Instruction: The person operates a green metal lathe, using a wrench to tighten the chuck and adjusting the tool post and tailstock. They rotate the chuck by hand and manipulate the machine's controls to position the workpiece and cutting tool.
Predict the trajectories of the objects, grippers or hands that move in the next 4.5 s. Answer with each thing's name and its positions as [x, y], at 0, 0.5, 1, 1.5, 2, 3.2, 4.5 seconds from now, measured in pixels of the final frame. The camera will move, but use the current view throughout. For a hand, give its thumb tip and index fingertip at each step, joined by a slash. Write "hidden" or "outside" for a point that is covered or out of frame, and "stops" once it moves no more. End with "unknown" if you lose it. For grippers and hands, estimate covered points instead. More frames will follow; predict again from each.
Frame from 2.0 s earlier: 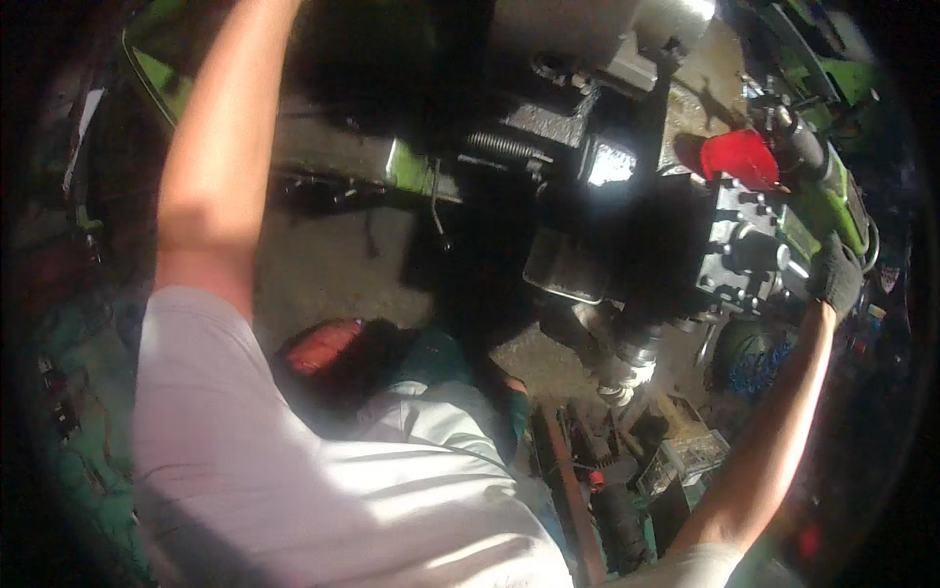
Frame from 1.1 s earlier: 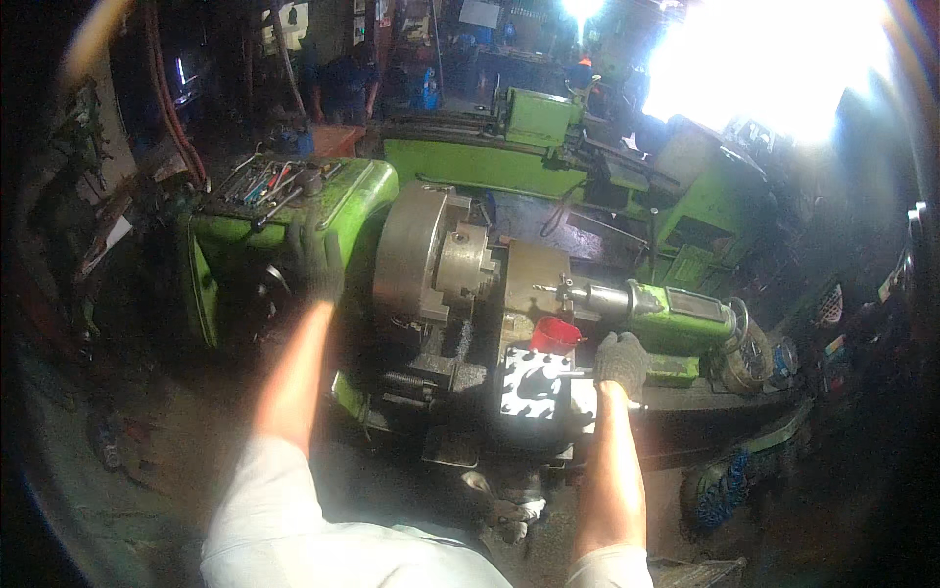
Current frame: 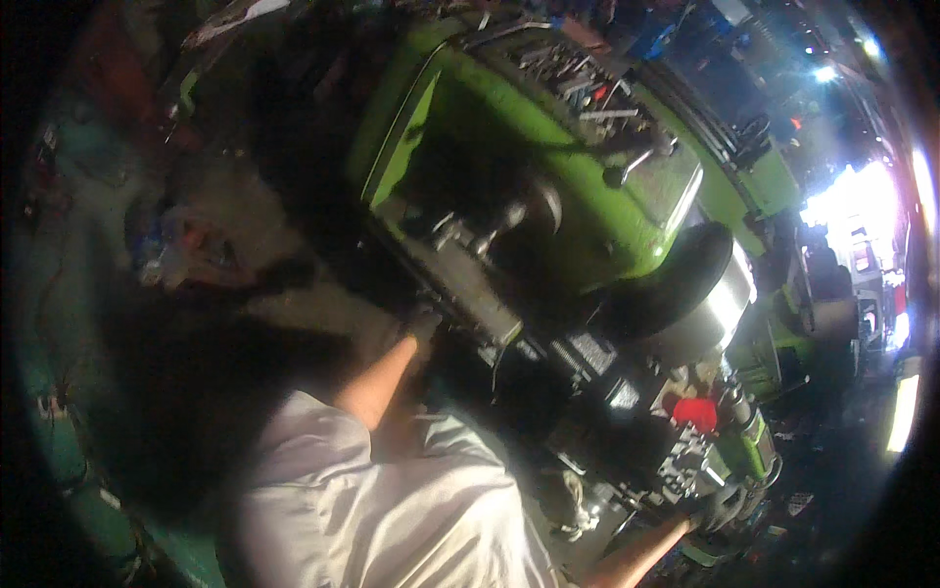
long steel pipe: hidden hidden [381, 242] [638, 358] [635, 444] [761, 319] [768, 369]
round steel lathe chuck: [698, 301] [698, 301] [698, 301] [698, 301] [698, 301] [708, 312] [707, 323]
left hand: [436, 317]/[432, 317] [450, 302]/[451, 304] [409, 285]/[409, 279] [533, 366]/[561, 353] [612, 425]/[639, 416] [740, 312]/[768, 269] [764, 308]/[752, 278]
right hand: [736, 483]/[741, 486] [661, 507]/[664, 504] [706, 428]/[712, 421] [675, 445]/[722, 424] [636, 469]/[649, 455] [749, 364]/[750, 364] [772, 424]/[774, 422]

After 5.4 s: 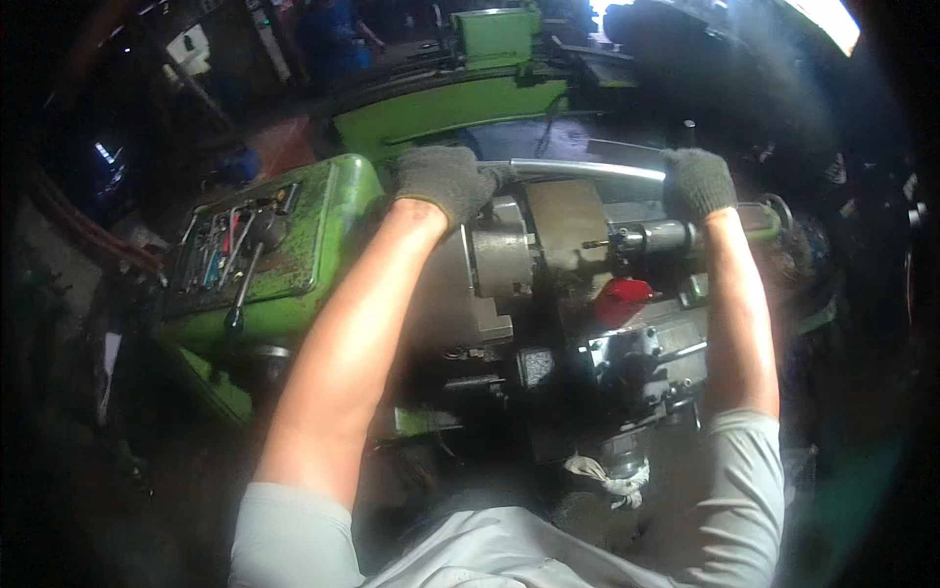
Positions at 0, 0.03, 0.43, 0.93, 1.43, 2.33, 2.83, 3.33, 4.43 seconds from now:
long steel pipe: [602, 169] [593, 162] [453, 97] [386, 307] [612, 206] [600, 177] [600, 170] stops
T-handle chuck key: [492, 168] [485, 166] [483, 201] [478, 125] [455, 160] [447, 168] [450, 164] stops
small metal bushing: hidden hidden hidden hidden hidden [550, 276] [592, 272] [565, 278] [555, 277]
left hand: [492, 171]/[452, 173] [494, 170]/[452, 173] [511, 157]/[477, 124] [490, 160]/[457, 144] [502, 177]/[487, 161] [498, 174]/[472, 167] [493, 172]/[475, 161] [493, 172]/[476, 156] [502, 166]/[474, 159]
right hand: [663, 169]/[665, 165] [661, 161]/[663, 156] [569, 147]/[571, 149] [521, 237]/[517, 248] [535, 263]/[537, 251] [571, 257]/[562, 256] [579, 266]/[590, 261] [556, 275]/[571, 272] [562, 280]/[571, 270]

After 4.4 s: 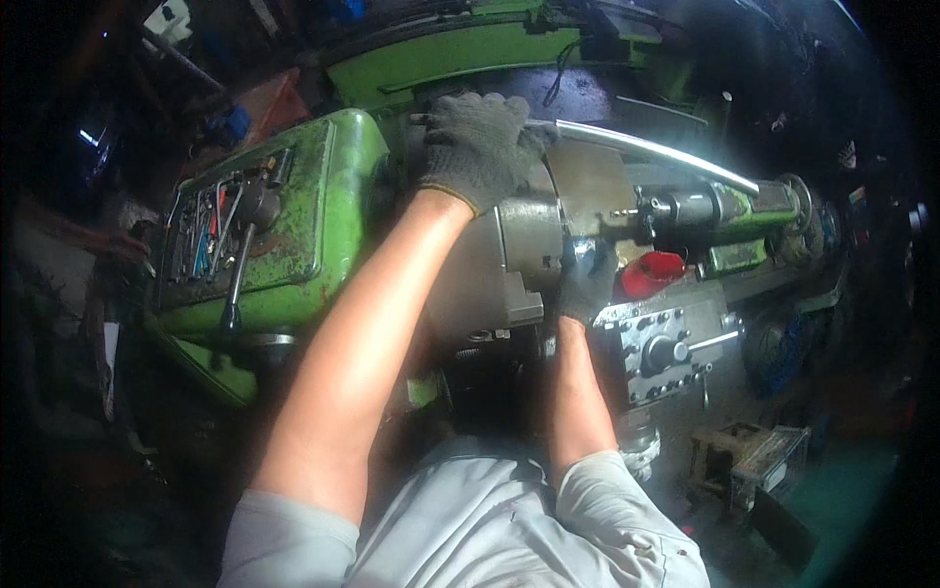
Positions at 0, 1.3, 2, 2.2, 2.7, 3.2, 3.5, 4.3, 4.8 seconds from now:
long steel pipe: [661, 150] [643, 139] [550, 113] [542, 112] [614, 131] [653, 149] [653, 156] [689, 159] [723, 174]
T-handle chuck key: [482, 122] [502, 118] [498, 116] [496, 116] [497, 118] [530, 123] [537, 123] hidden hidden
small metal bushing: [583, 248] [536, 344] [514, 388] [502, 395] [520, 382] [536, 370] [545, 364] [551, 374] [531, 382]
left hand: [545, 134]/[511, 123] [522, 128]/[484, 122] [514, 124]/[481, 119] [511, 124]/[476, 121] [508, 130]/[476, 121] [537, 129]/[500, 117] [544, 131]/[509, 117] [540, 123]/[491, 119] [536, 124]/[495, 121]
right hand: [591, 253]/[600, 242] [513, 354]/[530, 342] [506, 401]/[502, 379] [498, 407]/[491, 385] [528, 339]/[533, 316] [553, 335]/[555, 327] [561, 364]/[550, 363] [557, 372]/[551, 374] [544, 380]/[538, 386]

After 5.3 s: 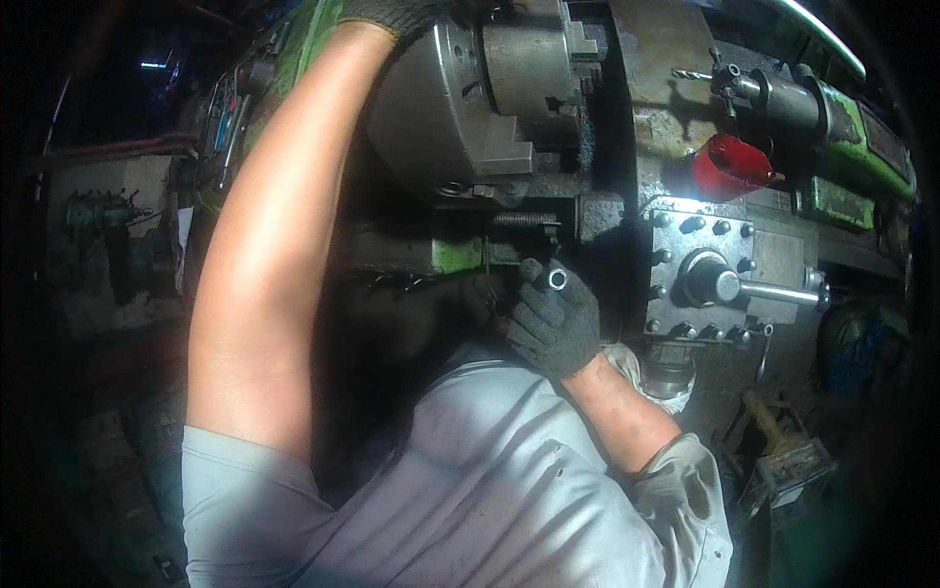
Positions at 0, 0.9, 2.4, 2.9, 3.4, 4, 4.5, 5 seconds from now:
long steel pipe: [822, 31] [855, 64] outside outside outside outside outside outside
right hand: [557, 264]/[552, 285] [524, 291]/[528, 265] [570, 221]/[589, 222] [687, 338]/[700, 319] [851, 354]/[855, 341] [819, 372]/[820, 366] [451, 261]/[483, 228] [554, 399]/[577, 398]

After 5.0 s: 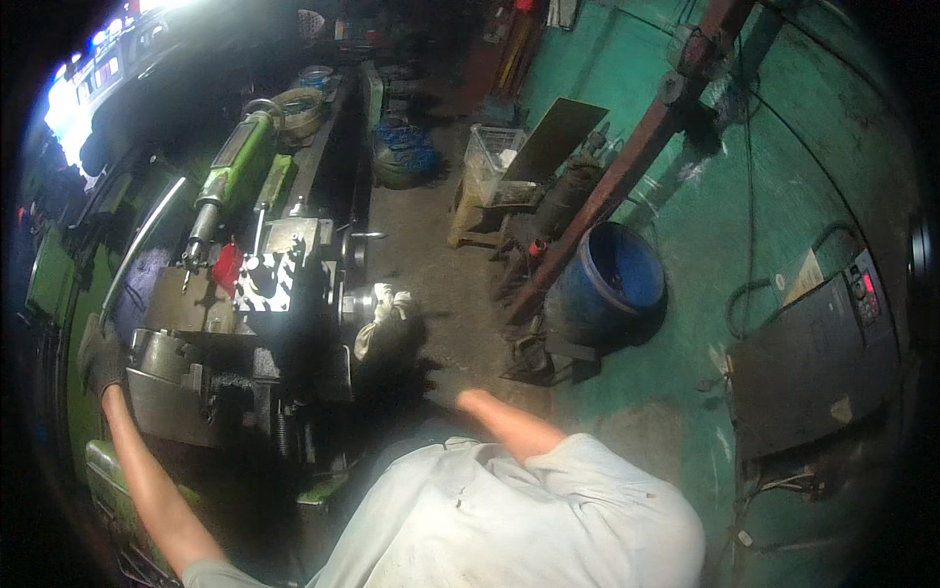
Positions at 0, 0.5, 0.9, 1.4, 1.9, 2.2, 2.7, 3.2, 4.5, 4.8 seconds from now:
long steel pipe: [141, 240] [104, 245] [85, 267] [104, 255] [114, 269] [112, 275] [125, 283] [123, 269] [125, 255] [122, 258]
left hand: [104, 321]/[91, 316] [85, 345]/[73, 331] [102, 345]/[95, 348] [128, 296]/[119, 302] [130, 282]/[121, 289] [125, 303]/[116, 311] [115, 368]/[110, 383] [116, 356]/[110, 364] [118, 312]/[113, 312] [119, 312]/[115, 313]
right hand: [426, 397]/[428, 380] [641, 374]/[648, 374] [660, 257]/[662, 256] [617, 243]/[613, 244] [615, 254]/[613, 254] [598, 274]/[597, 275] [598, 279]/[597, 277] [608, 268]/[608, 263] [270, 356]/[272, 347] [312, 347]/[311, 341]

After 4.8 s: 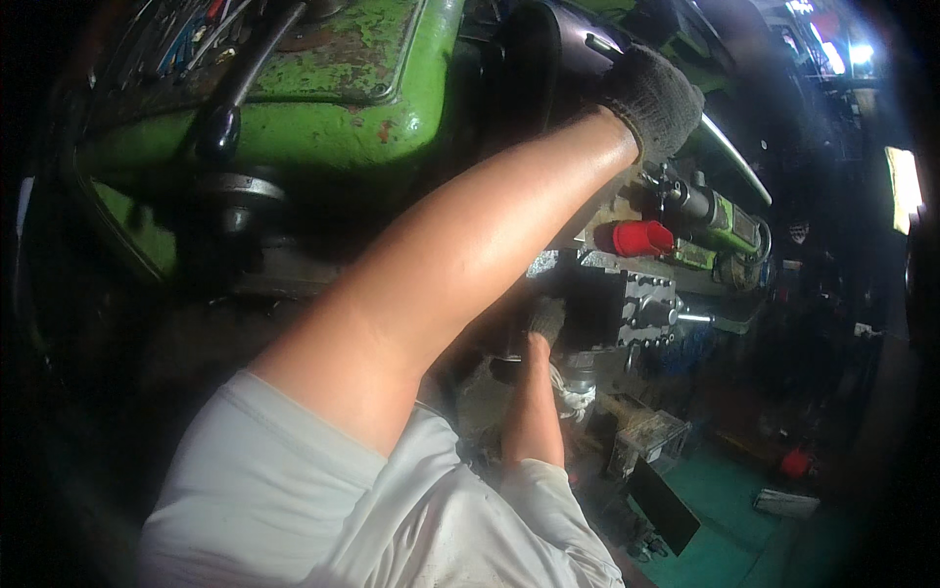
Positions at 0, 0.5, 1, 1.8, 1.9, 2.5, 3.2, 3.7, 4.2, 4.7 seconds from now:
long steel pipe: [737, 156] [735, 146] [773, 189] hidden hidden hidden hidden hidden hidden [725, 141]
T-handle chuck key: [609, 51] [577, 31] [577, 34] [576, 39] [575, 37] [575, 31] [583, 34] [576, 32] [583, 36] [667, 83]
small metal bushing: hidden hidden [544, 269] [565, 287] [565, 288] [574, 295] [561, 292] [554, 277] [571, 287] [570, 267]
left hand: [672, 111]/[667, 99] [663, 102]/[658, 86] [674, 90]/[644, 67] [671, 82]/[638, 63] [669, 81]/[636, 63] [672, 83]/[640, 62] [679, 88]/[650, 66] [681, 88]/[649, 64] [678, 88]/[647, 67] [672, 110]/[665, 80]
right hand: [539, 293]/[545, 290] [542, 259]/[549, 250] [534, 265]/[541, 255] [548, 288]/[562, 283] [547, 290]/[561, 285] [557, 296]/[568, 288] [547, 302]/[561, 292] [555, 303]/[566, 288] [558, 291]/[573, 279] [563, 273]/[573, 258]

